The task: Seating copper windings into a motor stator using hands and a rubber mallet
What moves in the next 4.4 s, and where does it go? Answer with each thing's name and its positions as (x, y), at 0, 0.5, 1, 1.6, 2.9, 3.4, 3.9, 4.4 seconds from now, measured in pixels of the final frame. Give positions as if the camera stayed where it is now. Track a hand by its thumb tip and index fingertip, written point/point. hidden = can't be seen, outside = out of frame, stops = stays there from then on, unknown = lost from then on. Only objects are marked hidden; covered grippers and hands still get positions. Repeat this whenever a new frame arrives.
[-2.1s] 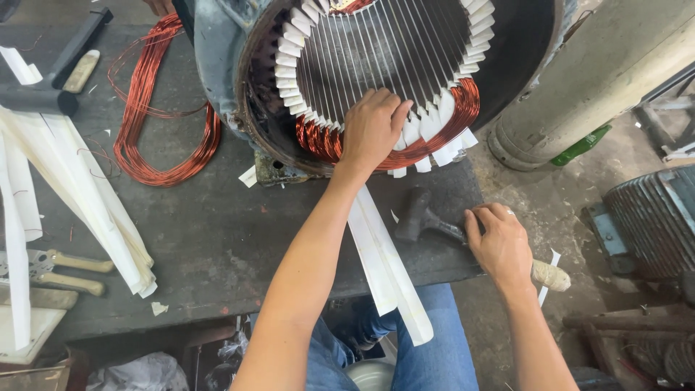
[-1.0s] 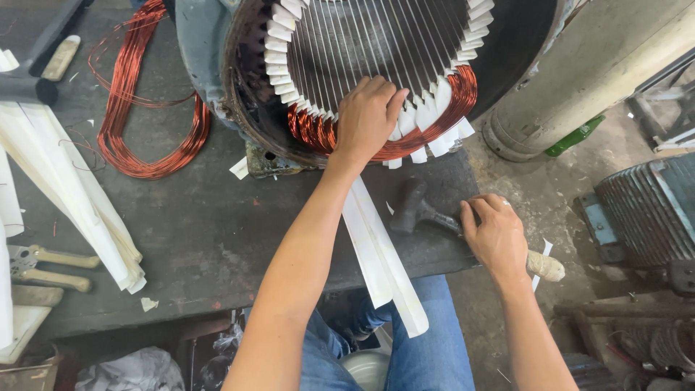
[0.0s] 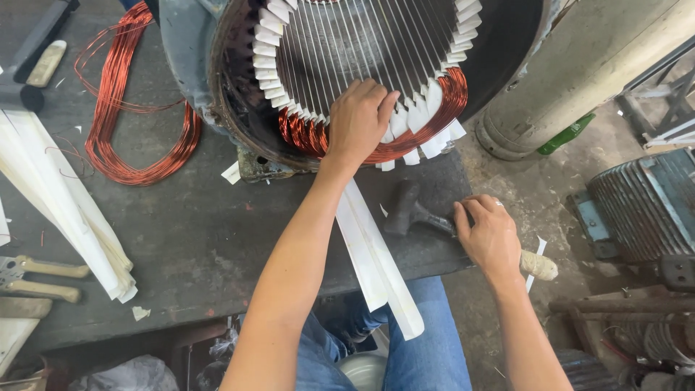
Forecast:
long white insulation paper strip: (387, 258) (387, 258) (387, 258) (387, 258) (567, 208) (427, 134) (408, 128) (419, 110)
folded white insulation paper strip: (357, 248) (357, 248) (357, 248) (357, 248) (546, 264) (480, 154) (565, 138) (555, 176)
left hand: (398, 95)/(382, 106) (398, 96)/(381, 106) (398, 91)/(385, 106) (394, 95)/(386, 111) (364, 71)/(375, 91) (433, 114)/(429, 113) (428, 104)/(449, 80) (406, 90)/(403, 80)
right hand: (457, 205)/(460, 209) (457, 205)/(462, 209) (459, 205)/(461, 208) (461, 205)/(465, 209) (621, 337)/(624, 301) (478, 215)/(457, 206) (572, 217)/(592, 151) (600, 257)/(616, 222)

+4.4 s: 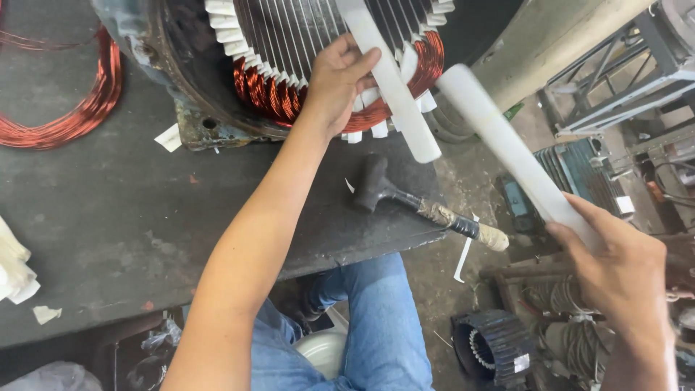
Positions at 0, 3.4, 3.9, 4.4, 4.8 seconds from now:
long white insulation paper strip: (389, 78) (428, 72) (415, 57) (426, 61) (418, 33)
folded white insulation paper strip: (516, 154) hidden (420, 51) (437, 55) (427, 32)
right hand: (552, 230)/(567, 197) (463, 90)/(441, 50) unknown

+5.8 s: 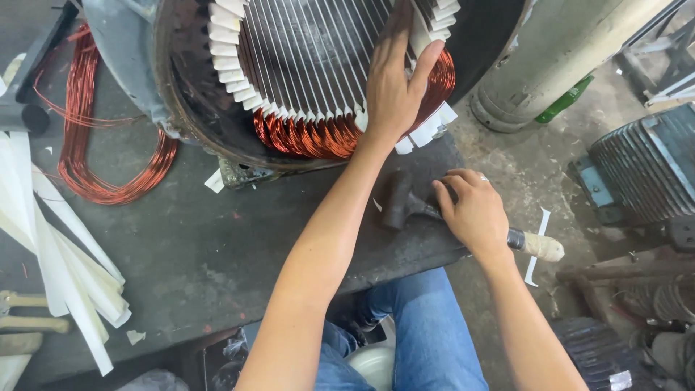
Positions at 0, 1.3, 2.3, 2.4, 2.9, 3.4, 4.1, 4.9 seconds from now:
left hand: (437, 51)/(411, 12) (453, 68)/(406, 21) stops

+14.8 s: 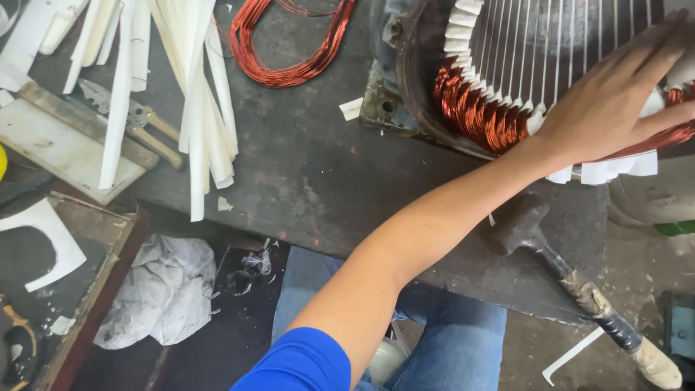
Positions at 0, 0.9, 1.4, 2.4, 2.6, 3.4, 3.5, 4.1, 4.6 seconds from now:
long white insulation paper strip: (682, 60) (686, 68) (685, 59) (694, 50) (692, 50) (691, 14) outside (691, 23) (691, 24)
left hand: outside outside/(689, 40) outside/(688, 30) (692, 89)/outside (683, 83)/outside (691, 94)/outside (693, 94)/outside (686, 96)/(694, 22) (687, 96)/(693, 23)
right hand: (667, 222)/(692, 229) (543, 207)/(546, 203) (554, 206)/(550, 208) (554, 208)/(553, 208) (556, 208)/(552, 208) (548, 208)/(550, 210) (547, 209)/(548, 210) (552, 208)/(549, 210) (553, 208)/(549, 213)

